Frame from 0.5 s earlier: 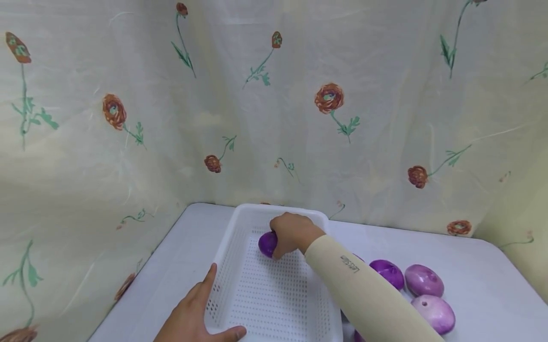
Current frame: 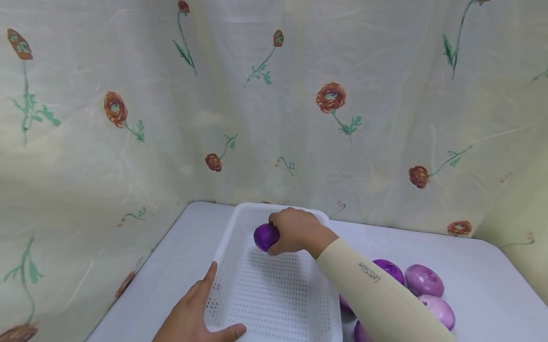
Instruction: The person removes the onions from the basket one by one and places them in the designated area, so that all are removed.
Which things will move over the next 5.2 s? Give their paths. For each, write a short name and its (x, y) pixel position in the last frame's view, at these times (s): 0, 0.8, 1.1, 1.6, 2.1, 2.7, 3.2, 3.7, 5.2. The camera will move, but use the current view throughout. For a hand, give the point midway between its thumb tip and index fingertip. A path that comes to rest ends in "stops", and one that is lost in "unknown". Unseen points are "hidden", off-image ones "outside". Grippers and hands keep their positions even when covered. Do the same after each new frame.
dark purple onion: (266, 237) (277, 239) (286, 241) (301, 247) (344, 237) (387, 271) (414, 320) (414, 333) outside
right hand: (277, 237) (286, 238) (291, 240) (307, 245) (347, 236) (387, 268) (414, 314) (416, 326) (415, 338)

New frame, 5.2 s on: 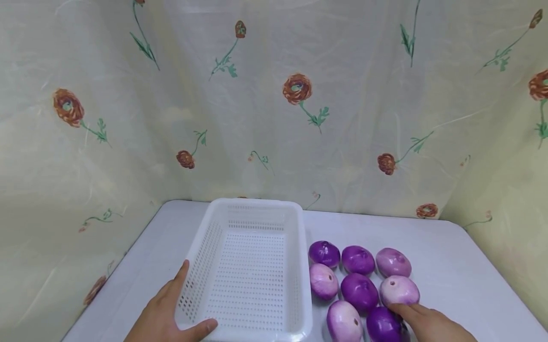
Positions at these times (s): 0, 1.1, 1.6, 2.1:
right hand: (384, 317) (388, 319) (395, 321) (393, 323)

